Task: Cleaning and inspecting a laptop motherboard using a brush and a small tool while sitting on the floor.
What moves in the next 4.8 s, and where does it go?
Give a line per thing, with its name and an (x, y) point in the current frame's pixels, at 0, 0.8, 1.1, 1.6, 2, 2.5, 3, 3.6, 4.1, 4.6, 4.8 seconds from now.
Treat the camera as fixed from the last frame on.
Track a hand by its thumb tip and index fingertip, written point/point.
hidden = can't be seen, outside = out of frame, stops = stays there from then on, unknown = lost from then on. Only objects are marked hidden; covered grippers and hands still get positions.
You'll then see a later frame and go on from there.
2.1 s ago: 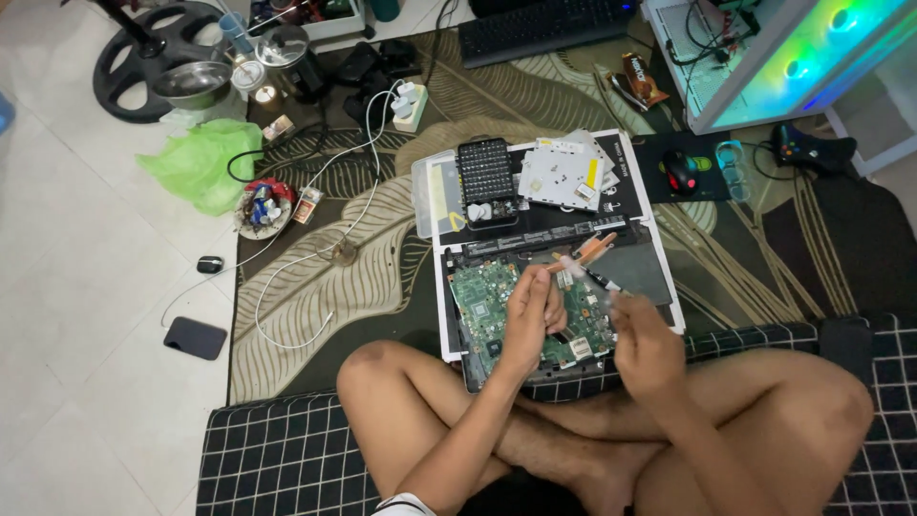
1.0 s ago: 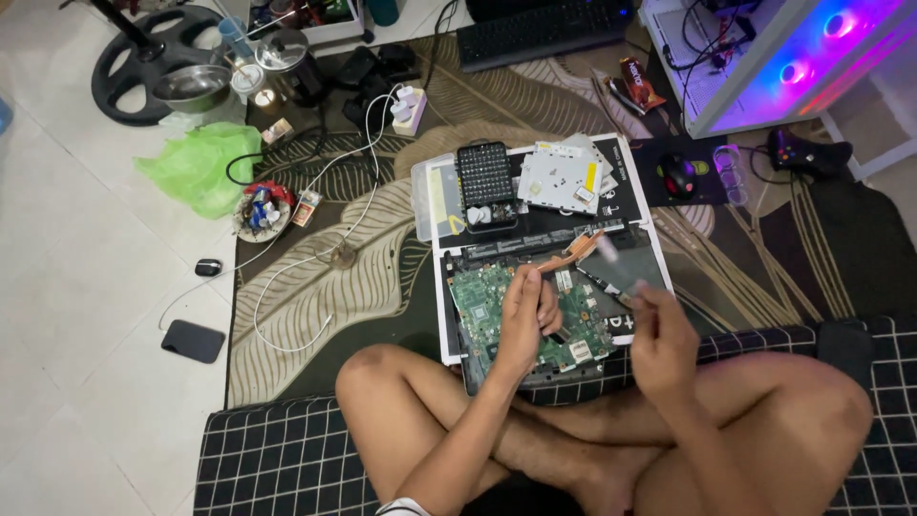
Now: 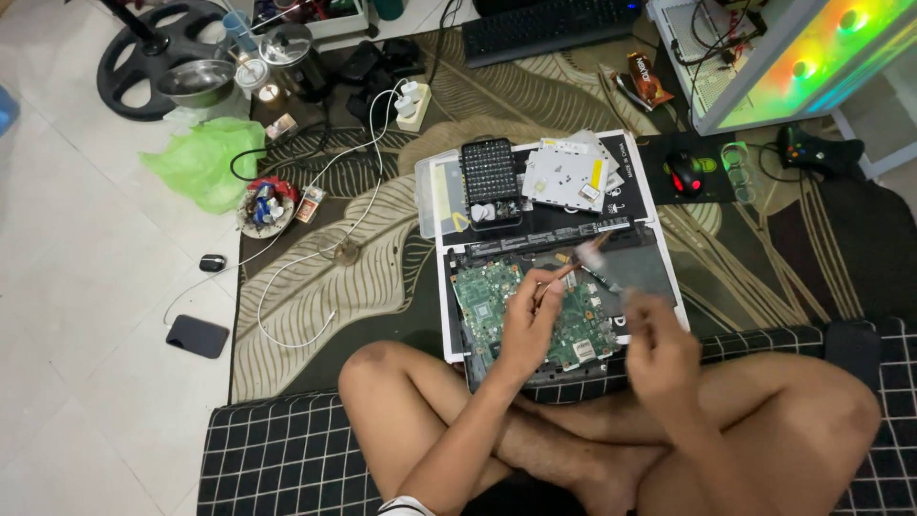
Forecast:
toothbrush with red and white bristles: (619, 287) (602, 297) (610, 289) (608, 292) (618, 284) (637, 276) (632, 280) (623, 287) stops
right hand: (625, 314)/(623, 311) (604, 315)/(605, 310) (624, 311)/(621, 310) (615, 313)/(613, 306) (628, 307)/(627, 296) (642, 305)/(646, 286) (641, 309)/(641, 289) (637, 318)/(634, 295) (628, 309)/(624, 298) (633, 312)/(632, 292) (636, 318)/(632, 290)

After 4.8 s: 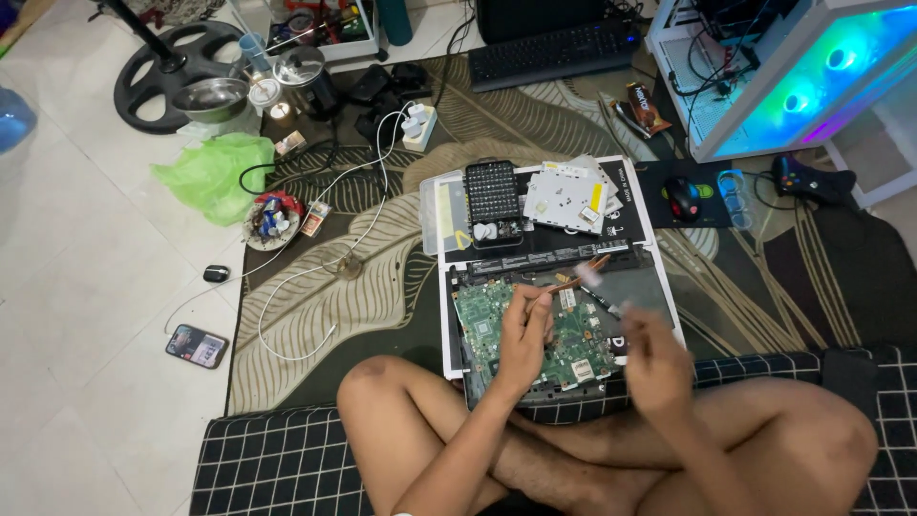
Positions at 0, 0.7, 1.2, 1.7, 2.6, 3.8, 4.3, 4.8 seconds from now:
copper laptop heatsink with heat pipe: (555, 288) (553, 289) (553, 290) (547, 290) (546, 286) (597, 320) (645, 280) (559, 307)
toothbrush with red and white bristles: (619, 307) (606, 316) (611, 314) (604, 317) (601, 321) (680, 313) (724, 331) (632, 366)
left hand: (545, 300)/(553, 301) (546, 299)/(552, 302) (546, 301)/(555, 298) (535, 294)/(544, 299) (531, 292)/(546, 294) (585, 320)/(602, 325) (576, 315)/(590, 290) (536, 286)/(571, 269)
right hand: (635, 336)/(631, 309) (618, 339)/(618, 321) (623, 336)/(618, 316) (624, 349)/(612, 333) (627, 352)/(608, 323) (658, 329)/(650, 333) (697, 342)/(681, 335) (631, 366)/(621, 342)

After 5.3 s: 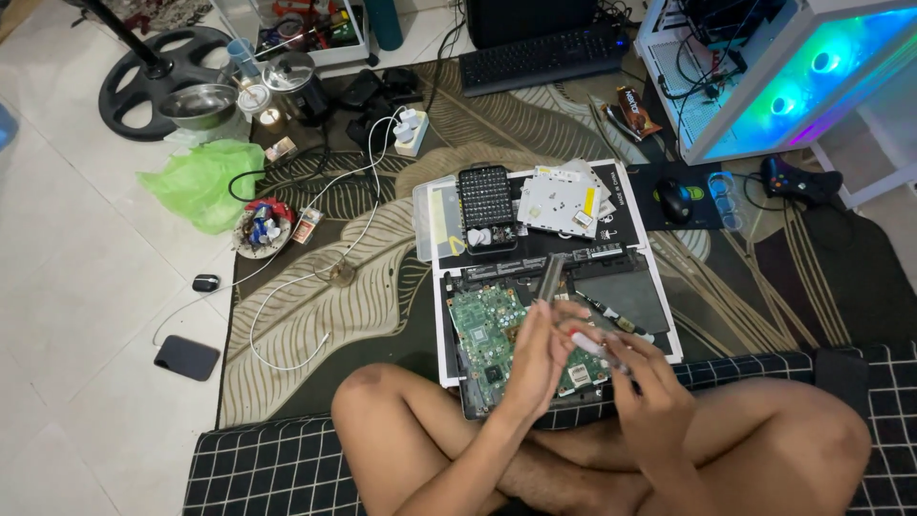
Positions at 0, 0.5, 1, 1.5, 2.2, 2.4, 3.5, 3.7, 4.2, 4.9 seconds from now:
copper laptop heatsink with heat pipe: (549, 301) (567, 321) (566, 330) (564, 330) (550, 311) (566, 330) (564, 316) (579, 330) (565, 319) (570, 313)
toothbrush with red and white bristles: (616, 364) (614, 319) (603, 322) (604, 323) (623, 325) (628, 328) (619, 327) (611, 329) (622, 324) (646, 323)
left hand: (543, 305)/(565, 279) (553, 305)/(574, 302) (553, 304)/(565, 332) (546, 298)/(559, 320) (534, 283)/(549, 305) (553, 294)/(566, 323) (546, 293)/(570, 296) (563, 297)/(577, 316) (546, 284)/(545, 335) (572, 314)/(585, 299)
right hand: (614, 364)/(612, 341) (629, 348)/(622, 317) (625, 348)/(611, 317) (613, 329)/(605, 317) (640, 333)/(626, 317) (639, 332)/(627, 316) (636, 338)/(621, 330) (625, 333)/(609, 321) (638, 353)/(622, 325) (655, 351)/(658, 319)

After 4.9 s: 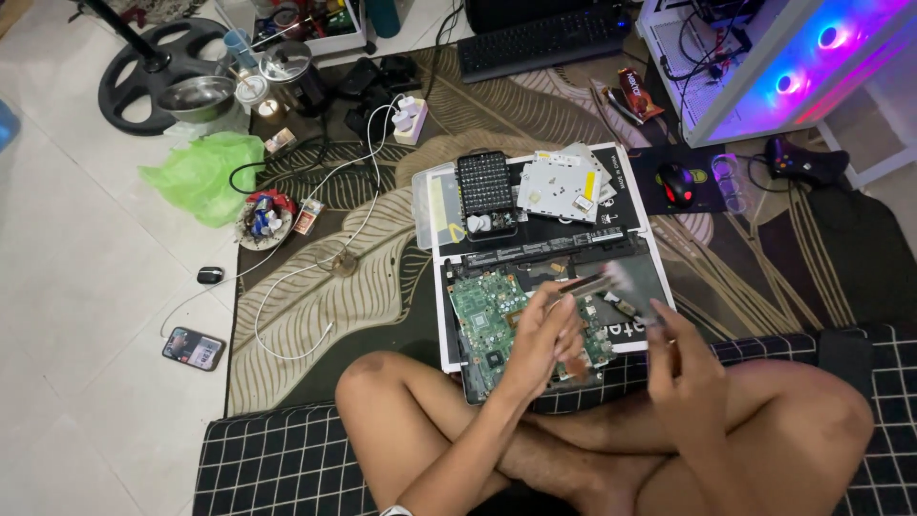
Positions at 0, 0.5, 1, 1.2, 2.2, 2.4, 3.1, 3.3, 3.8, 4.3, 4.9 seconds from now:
copper laptop heatsink with heat pipe: (569, 301) (547, 292) (556, 304) (560, 303) (554, 301) (555, 301) (557, 311) (526, 288) (552, 304) (533, 282) (520, 287)
toothbrush with red and white bristles: (645, 310) (619, 298) (622, 300) (596, 322) (591, 323) (598, 323) (608, 325) (602, 334) (598, 326) (600, 325) (596, 348)
left hand: (571, 302)/(584, 287) (560, 295)/(564, 289) (562, 312)/(558, 313) (563, 312)/(557, 313) (552, 307)/(546, 312) (555, 308)/(550, 308) (561, 311)/(560, 313) (532, 294)/(519, 304) (550, 311)/(549, 308) (533, 291)/(516, 298) (520, 298)/(522, 298)
right hand: (654, 338)/(657, 306) (622, 320)/(621, 303) (633, 327)/(633, 303) (624, 349)/(613, 314) (608, 350)/(601, 327) (609, 346)/(604, 321) (616, 355)/(614, 330) (615, 363)/(610, 337) (611, 355)/(606, 329) (610, 358)/(607, 333) (607, 371)/(606, 358)

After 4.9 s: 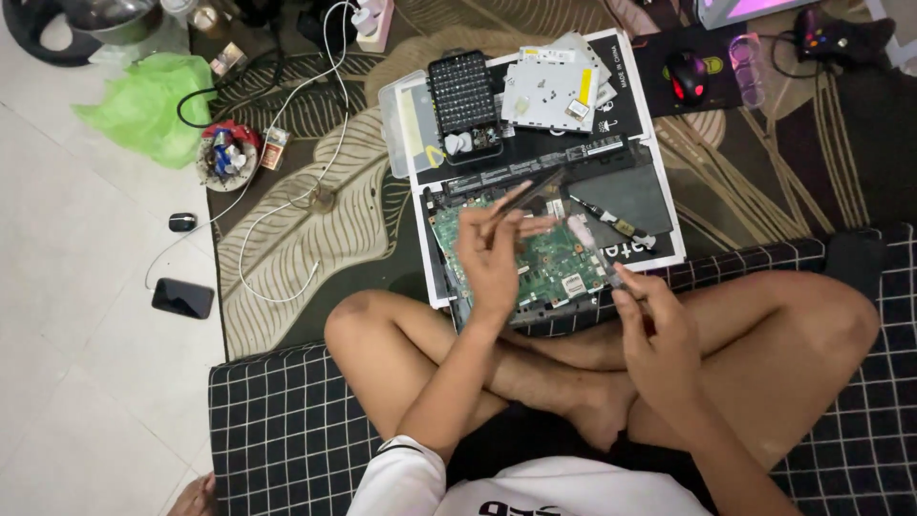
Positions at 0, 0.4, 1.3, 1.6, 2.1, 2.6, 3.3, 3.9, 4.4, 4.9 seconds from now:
copper laptop heatsink with heat pipe: (516, 201) (533, 197) (570, 206) (571, 207) (574, 206) (574, 211) (571, 218) (569, 228) (569, 230) (598, 226)
toothbrush with red and white bristles: (605, 264) (609, 237) (613, 236) (645, 214) (646, 210) (645, 210) (631, 236) (617, 240) (606, 248) (608, 232)
left hand: (517, 213)/(519, 214) (526, 207)/(524, 208) (548, 203)/(574, 174) (551, 206)/(577, 176) (550, 206)/(575, 176) (553, 207)/(581, 179) (549, 210)/(578, 183) (565, 227)/(580, 195) (561, 225)/(578, 192) (582, 232)/(591, 200)
right hand: (616, 288)/(616, 274) (617, 268)/(615, 249) (628, 259)/(614, 240) (659, 233)/(653, 214) (660, 230)/(648, 217) (665, 233)/(649, 226) (643, 254)/(627, 244) (627, 267)/(627, 257) (611, 269)/(609, 253) (620, 255)/(618, 232)

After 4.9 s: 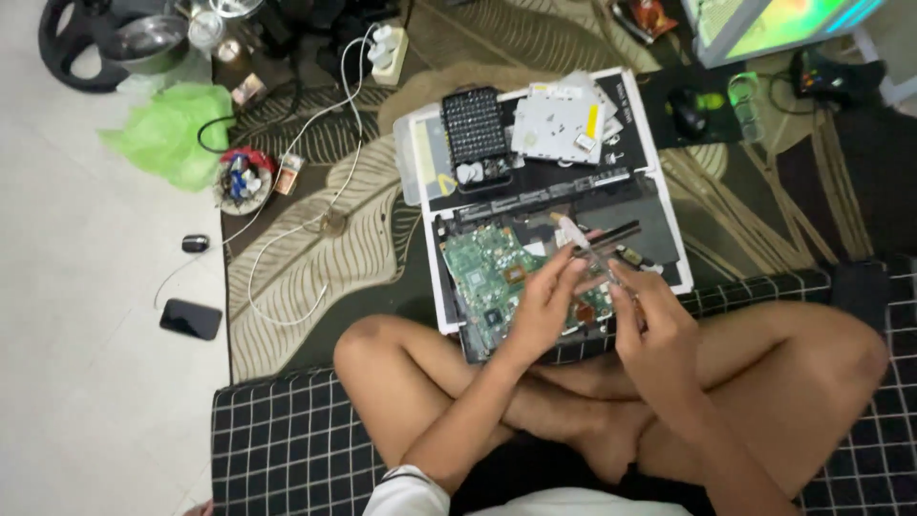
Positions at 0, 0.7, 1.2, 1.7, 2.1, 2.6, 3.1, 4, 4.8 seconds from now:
copper laptop heatsink with heat pipe: (592, 258) (603, 256) (575, 240) (517, 279) (515, 339) (533, 344) (571, 304) (556, 286) (568, 313)
toothbrush with red and white bristles: (602, 264) (643, 244) (652, 241) (632, 276) (618, 340) (607, 344) (652, 331) (635, 327) (617, 326)
left hand: (577, 264)/(585, 233) (594, 265)/(612, 234) (569, 247)/(586, 212) (503, 288)/(518, 253) (493, 318)/(510, 307) (500, 304)/(524, 302) (478, 297)/(543, 280) (552, 287)/(566, 296) (566, 318)/(581, 297)
right hand: (613, 286)/(611, 264) (651, 277)/(651, 251) (658, 273)/(662, 250) (633, 312)/(643, 281) (586, 364)/(591, 350) (584, 379)/(592, 380) (606, 374)/(630, 367) (653, 339)/(618, 355) (607, 327)/(578, 304)

